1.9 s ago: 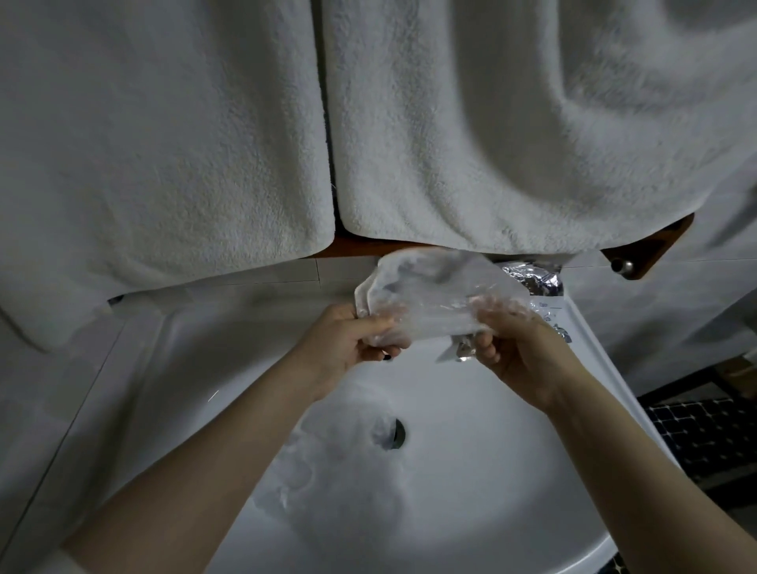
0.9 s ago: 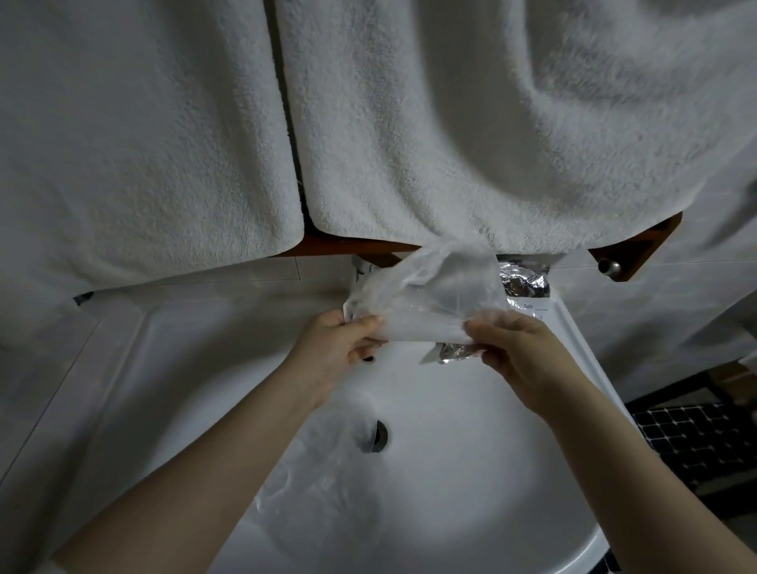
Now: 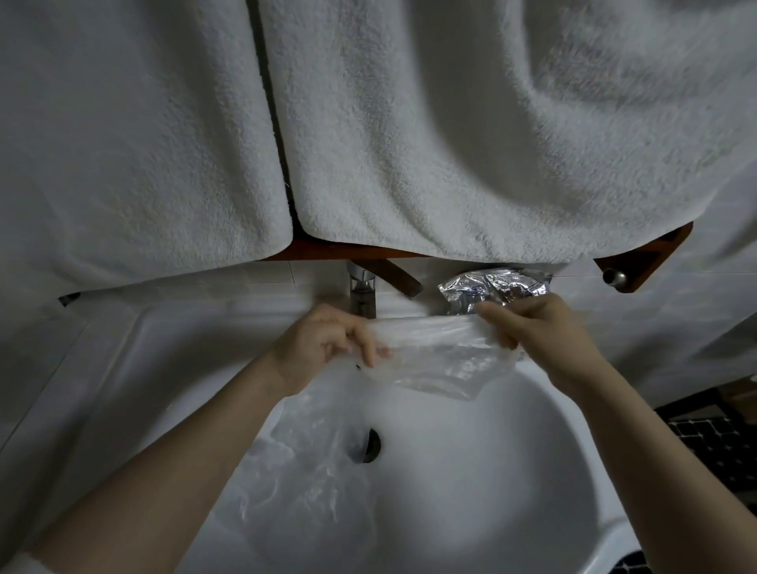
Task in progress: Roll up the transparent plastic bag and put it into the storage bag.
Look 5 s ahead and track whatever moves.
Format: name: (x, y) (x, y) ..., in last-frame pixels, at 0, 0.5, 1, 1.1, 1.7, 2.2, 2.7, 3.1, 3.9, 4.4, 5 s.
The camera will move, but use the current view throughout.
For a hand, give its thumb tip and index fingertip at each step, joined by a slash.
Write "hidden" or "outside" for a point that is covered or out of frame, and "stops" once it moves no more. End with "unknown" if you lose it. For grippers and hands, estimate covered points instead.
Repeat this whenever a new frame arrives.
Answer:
transparent plastic bag: (435, 353) (418, 334) (428, 336) (428, 341) (442, 349) (432, 347) (431, 369) (432, 357) (406, 357) (377, 358) (332, 338)
left hand: (359, 339)/(382, 362) (385, 324)/(378, 309) (383, 326)/(389, 321) (376, 333)/(385, 328) (426, 352)/(423, 355) (403, 338)/(409, 351) (413, 383)/(398, 361) (397, 350)/(396, 362) (389, 344)/(365, 367) (357, 367)/(361, 349) (335, 337)/(328, 293)
right hand: (472, 303)/(501, 346) (454, 338)/(465, 328) (481, 312)/(476, 317) (484, 315)/(477, 322) (473, 308)/(473, 320) (484, 322)/(475, 330) (457, 364)/(457, 354) (471, 337)/(476, 343) (447, 331)/(440, 347) (394, 368)/(413, 366) (359, 354)/(359, 331)

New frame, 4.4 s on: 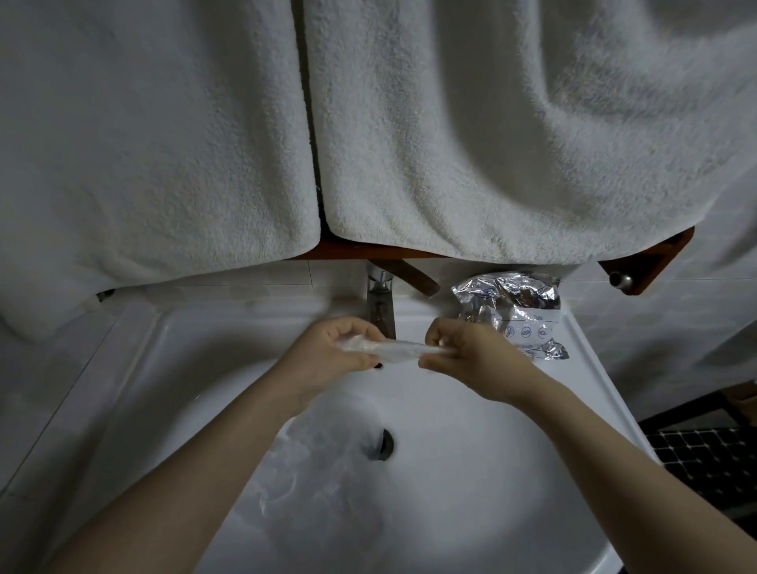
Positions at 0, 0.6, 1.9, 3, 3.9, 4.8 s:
transparent plastic bag: (400, 350) (358, 331) (327, 320) (337, 326) (358, 316) (500, 310)
left hand: (380, 359)/(385, 341) (361, 330)/(354, 289) (342, 326)/(336, 291) (343, 333)/(347, 317) (358, 314)/(371, 311) (509, 328)/(516, 303)
right hand: (415, 361)/(434, 357) (384, 345)/(382, 325) (343, 354)/(350, 371) (339, 332)/(348, 333) (366, 344)/(359, 327) (505, 302)/(491, 294)

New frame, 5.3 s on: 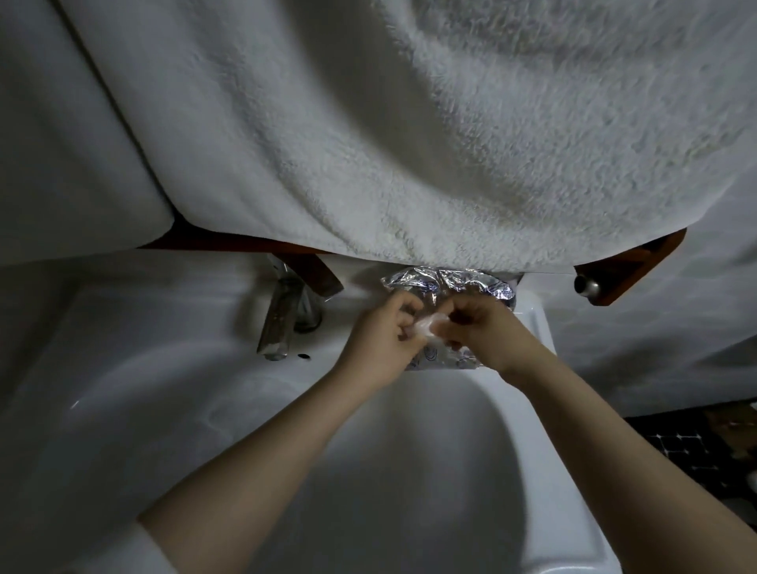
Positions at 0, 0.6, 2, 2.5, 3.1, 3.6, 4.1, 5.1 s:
transparent plastic bag: (428, 325) (448, 329) hidden hidden hidden hidden hidden hidden
transparent plastic bag: (242, 414) (242, 414) (242, 414) (242, 414) (242, 414) (231, 407) (230, 409) (211, 438)
silver foil storage bag: (450, 302) (438, 324) (448, 316) (462, 316) stops
left hand: (427, 338)/(427, 311) (400, 294)/(406, 272) (392, 285)/(370, 258) (326, 379)/(335, 374) (232, 423)/(221, 394) (224, 382)/(224, 397) (191, 356)/(178, 379) (194, 408)/(193, 419)
right hand: (433, 325)/(436, 328) (452, 324)/(448, 328) (483, 277)/(483, 284) (423, 316)/(418, 301) (305, 429)/(300, 426) (260, 406)/(312, 399) (286, 409)/(267, 412) (216, 408)/(219, 405)

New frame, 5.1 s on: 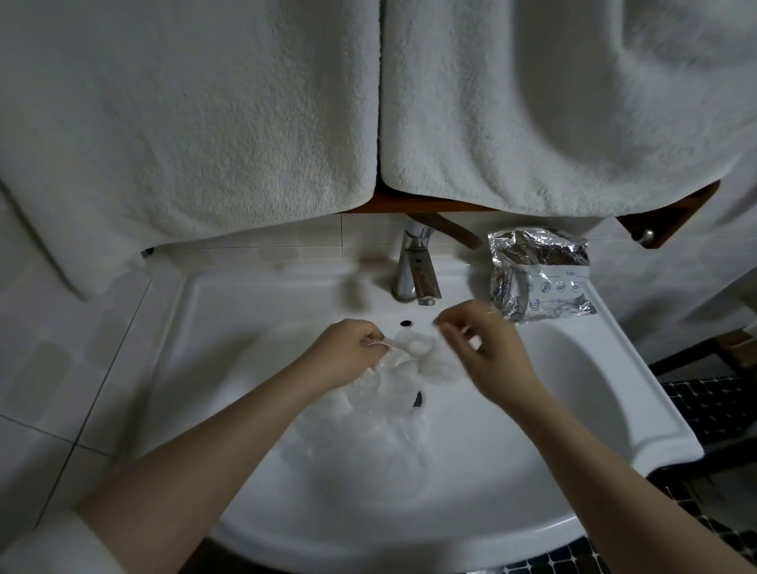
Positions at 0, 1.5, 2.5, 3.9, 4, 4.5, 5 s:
transparent plastic bag: (408, 361) (416, 342) (421, 327) (439, 275) (450, 268) (446, 260) (467, 256)
left hand: (385, 342)/(387, 350) (380, 298)/(380, 272) (342, 285)/(324, 297) (398, 282)/(410, 289) (383, 272)/(398, 278) (406, 272)/(416, 270) (419, 252)/(439, 238)
right hand: (439, 321)/(432, 323) (455, 318)/(450, 303) (521, 294)/(486, 291) (405, 369)/(362, 318) (411, 368)/(375, 315) (440, 361)/(421, 318) (493, 292)/(478, 295)

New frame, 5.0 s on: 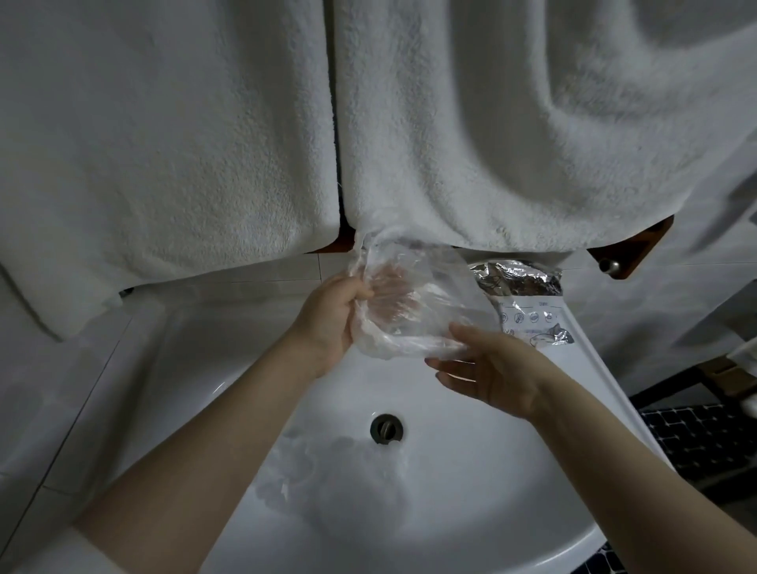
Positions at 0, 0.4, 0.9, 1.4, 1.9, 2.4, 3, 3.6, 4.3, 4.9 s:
transparent plastic bag: (420, 296) (447, 289) (474, 289) (469, 307) (472, 284) (491, 253) (468, 331) (453, 344) (445, 337) (452, 346)
left hand: (375, 292)/(396, 277) (415, 294)/(427, 295) (429, 313)/(457, 299) (435, 311)/(444, 307) (439, 297)/(448, 299) (418, 291)/(441, 303) (450, 303)/(424, 307) (429, 312)/(423, 306) (426, 325)/(424, 304) (422, 329)/(423, 324)
right hand: (446, 330)/(436, 332) (469, 303)/(453, 305) (528, 324)/(513, 308) (504, 312)/(503, 318) (504, 289)/(498, 290) (552, 298)/(520, 285) (491, 297)/(525, 307) (472, 294)/(461, 293) (465, 332)/(480, 314) (482, 325)/(499, 328)

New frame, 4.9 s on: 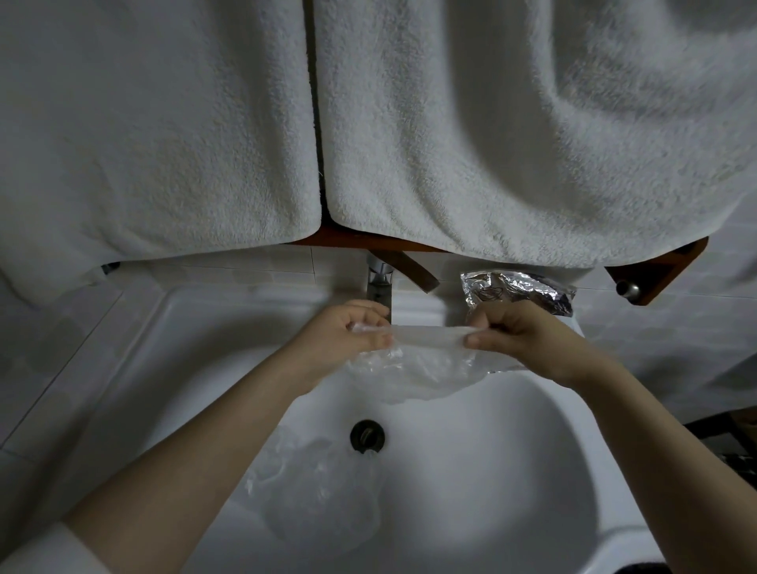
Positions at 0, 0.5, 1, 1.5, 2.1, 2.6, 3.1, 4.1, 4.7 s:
transparent plastic bag: (423, 360) (419, 381) (421, 376) (413, 366) (420, 374) (393, 382) (388, 391) (373, 376) (388, 371)
left hand: (395, 337)/(395, 331) (370, 353)/(393, 362) (409, 352)/(418, 350) (396, 365)/(395, 341) (386, 362)/(393, 353) (351, 363)/(354, 362) (387, 373)/(391, 368) (359, 349)/(363, 354) (371, 382)/(384, 357)
right hand: (458, 341)/(476, 346) (488, 377)/(495, 372) (451, 341)/(448, 341) (439, 361)/(451, 346) (461, 358)/(463, 360) (439, 361)/(433, 368) (420, 354)/(410, 359) (389, 365)/(412, 351) (419, 359)/(430, 346)

